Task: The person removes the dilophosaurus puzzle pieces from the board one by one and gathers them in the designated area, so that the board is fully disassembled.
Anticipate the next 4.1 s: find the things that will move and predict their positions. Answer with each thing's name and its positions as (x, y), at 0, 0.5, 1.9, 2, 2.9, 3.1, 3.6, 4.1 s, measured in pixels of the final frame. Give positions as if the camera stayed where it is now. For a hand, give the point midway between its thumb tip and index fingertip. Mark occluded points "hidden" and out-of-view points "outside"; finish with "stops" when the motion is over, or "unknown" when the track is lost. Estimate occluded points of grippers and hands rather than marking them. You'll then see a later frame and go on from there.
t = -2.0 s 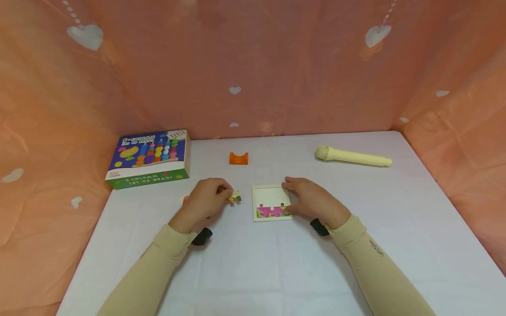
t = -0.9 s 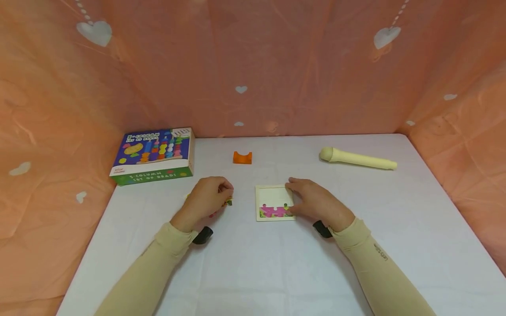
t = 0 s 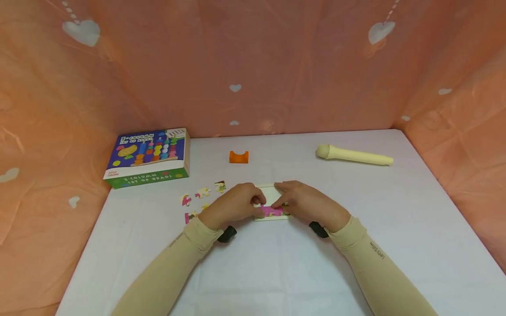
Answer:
pink and green corner puzzle piece: (264, 212) (264, 211) (263, 211) (263, 211) (261, 208) (240, 213) (189, 229) (192, 233)
left hand: (261, 211) (261, 212) (261, 207) (261, 207) (257, 200) (237, 204) (185, 221) (189, 224)

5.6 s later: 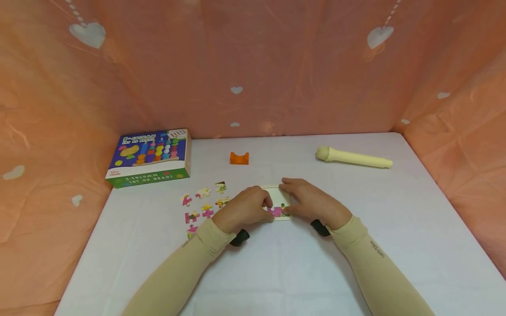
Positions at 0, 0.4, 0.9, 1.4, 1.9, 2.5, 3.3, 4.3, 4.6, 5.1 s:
pink edge puzzle piece: (276, 212) (276, 212) (276, 211) (276, 211) (275, 211) (275, 211) (219, 218) (208, 227) stops
left hand: (269, 215) (268, 214) (268, 214) (268, 211) (268, 212) (268, 209) (212, 213) (221, 212) (261, 208) (280, 209)

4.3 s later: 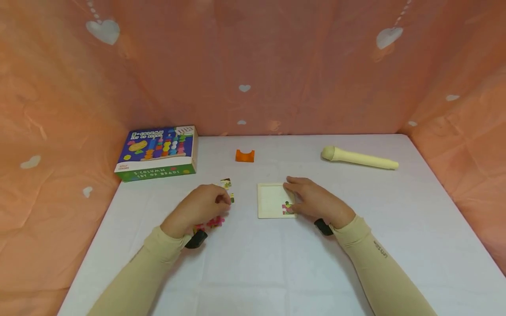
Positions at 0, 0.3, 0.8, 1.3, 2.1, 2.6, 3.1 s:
left hand: (226, 208) (266, 205) (285, 207) (285, 208) (285, 208) (284, 200) (283, 200)

